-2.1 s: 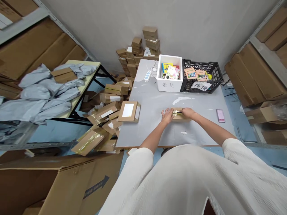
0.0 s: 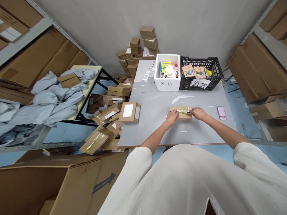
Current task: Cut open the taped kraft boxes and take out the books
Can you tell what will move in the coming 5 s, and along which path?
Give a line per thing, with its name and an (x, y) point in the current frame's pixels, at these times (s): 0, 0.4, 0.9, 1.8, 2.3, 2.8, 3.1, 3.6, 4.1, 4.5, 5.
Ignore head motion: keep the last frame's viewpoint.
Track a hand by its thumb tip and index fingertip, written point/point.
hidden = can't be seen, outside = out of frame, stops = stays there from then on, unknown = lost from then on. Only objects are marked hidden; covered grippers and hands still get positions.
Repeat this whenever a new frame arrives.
black and yellow utility knife: (191, 112) (193, 111) (189, 111) (196, 111) (200, 115) (198, 116) (195, 114) (198, 118) (196, 119) (195, 118) (197, 121)
left hand: (177, 117)/(179, 114) (180, 118)/(180, 113) (180, 120)/(180, 114) (180, 120)/(179, 113) (184, 121)/(184, 115) (186, 120)/(188, 114) stops
right hand: (192, 113)/(191, 113) (194, 113)/(193, 113) (191, 112)/(190, 112) (199, 111)/(198, 112) (200, 116)/(199, 117) (198, 117)/(198, 118) (195, 115)/(194, 115) (193, 117)/(197, 119) (193, 118)/(196, 120) (192, 117)/(195, 120) (193, 120)/(196, 122)

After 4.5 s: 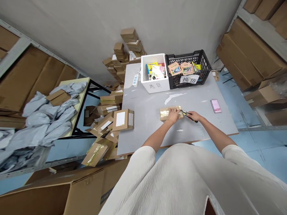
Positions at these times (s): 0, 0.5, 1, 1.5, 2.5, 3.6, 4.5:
left hand: (178, 118)/(180, 112) (179, 118)/(180, 113) (178, 118)/(180, 113) (178, 117)/(180, 112) (177, 112)/(179, 107) stops
right hand: (185, 115)/(189, 117) (187, 117)/(191, 119) (185, 116)/(189, 119) (186, 118)/(190, 120) (192, 114)/(191, 117) (189, 115)/(187, 112) (189, 114)/(187, 111)

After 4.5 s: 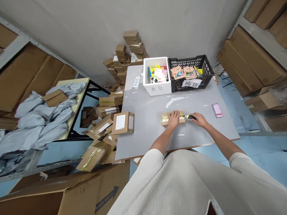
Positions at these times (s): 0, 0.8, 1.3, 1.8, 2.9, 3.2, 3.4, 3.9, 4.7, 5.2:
black and yellow utility knife: (191, 117) (194, 116) (185, 110) (181, 115) (187, 121) (191, 119) (191, 116) (187, 117) (190, 123) (194, 122)
left hand: (178, 116)/(181, 111) (178, 117)/(180, 112) (178, 123)/(177, 116) (169, 119)/(170, 117) (174, 124)/(176, 118) (174, 125)/(176, 118) (174, 125)/(176, 118) (174, 124)/(176, 119) (174, 124)/(176, 119) (177, 123)/(177, 116)
right hand: (192, 118)/(189, 116) (195, 118)/(192, 115) (185, 112)/(184, 110) (181, 116)/(181, 116) (184, 116)/(184, 119) (189, 117)/(190, 119) (191, 118)/(191, 118) (187, 117)/(187, 117) (186, 123)/(190, 125) (190, 120)/(192, 122)

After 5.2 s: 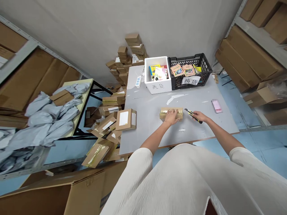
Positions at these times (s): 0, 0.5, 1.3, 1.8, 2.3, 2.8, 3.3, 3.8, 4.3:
black and yellow utility knife: (193, 116) (192, 114) (195, 109) (196, 109) (200, 108) (197, 107) (190, 122) stops
left hand: (178, 118)/(177, 111) (176, 113)/(177, 108) (177, 113)/(178, 107) (176, 116)/(176, 110) (174, 119)/(173, 113) (168, 117)/(165, 110) (168, 118)/(165, 110) (169, 119)/(168, 114) (169, 123)/(170, 121)
right hand: (190, 115)/(192, 117) (192, 116)/(189, 115) (195, 114)/(194, 110) (195, 115)/(195, 112) (196, 116)/(197, 115) (193, 114)/(193, 112) (185, 113)/(183, 109) (183, 108)/(182, 106) (184, 109)/(182, 106)

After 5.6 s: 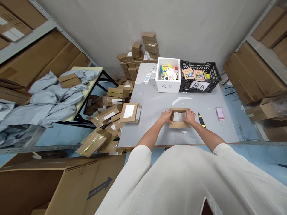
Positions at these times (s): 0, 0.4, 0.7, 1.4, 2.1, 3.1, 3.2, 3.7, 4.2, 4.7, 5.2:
small taped kraft box: (179, 118) (182, 117) (182, 117) (182, 117) (181, 117) (181, 117) (182, 117) (181, 117) (181, 117) (180, 116) (174, 106)
translucent plastic wrapping: (178, 116) (178, 116) (178, 116) (177, 116) (174, 115) (176, 117) (176, 118) (176, 118) (177, 117) (177, 114) (183, 104)
left hand: (172, 124)/(173, 110) (173, 124)/(173, 110) (174, 124)/(174, 111) (175, 125)/(174, 110) (174, 125)/(174, 110) (174, 125)/(174, 110) (175, 125)/(174, 110) (174, 125)/(174, 110) (174, 125)/(174, 110) (175, 124)/(173, 110) (175, 114)/(168, 104)
right hand: (184, 117)/(186, 109) (194, 115)/(194, 107) (194, 116)/(194, 110) (184, 121)/(184, 120) (181, 121)/(178, 122) unknown

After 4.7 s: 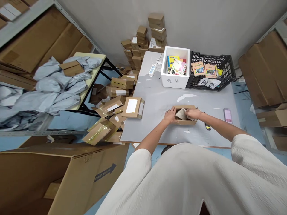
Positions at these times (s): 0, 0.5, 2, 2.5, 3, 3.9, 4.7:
small taped kraft box: (185, 115) (179, 104) (179, 101) (174, 97) (174, 94) stops
translucent plastic wrapping: (182, 114) (189, 105) (184, 126) (184, 126) (184, 126) (183, 127) (185, 119)
left hand: (178, 123)/(178, 108) (179, 112)/(173, 101) (171, 110)/(167, 101) (169, 105)/(167, 101) unknown
right hand: (188, 115)/(187, 116) (192, 107)/(190, 108) (189, 105)/(190, 101) (184, 102)/(184, 103) (185, 107)/(186, 104) (189, 127)/(188, 124) (185, 115)/(186, 114)

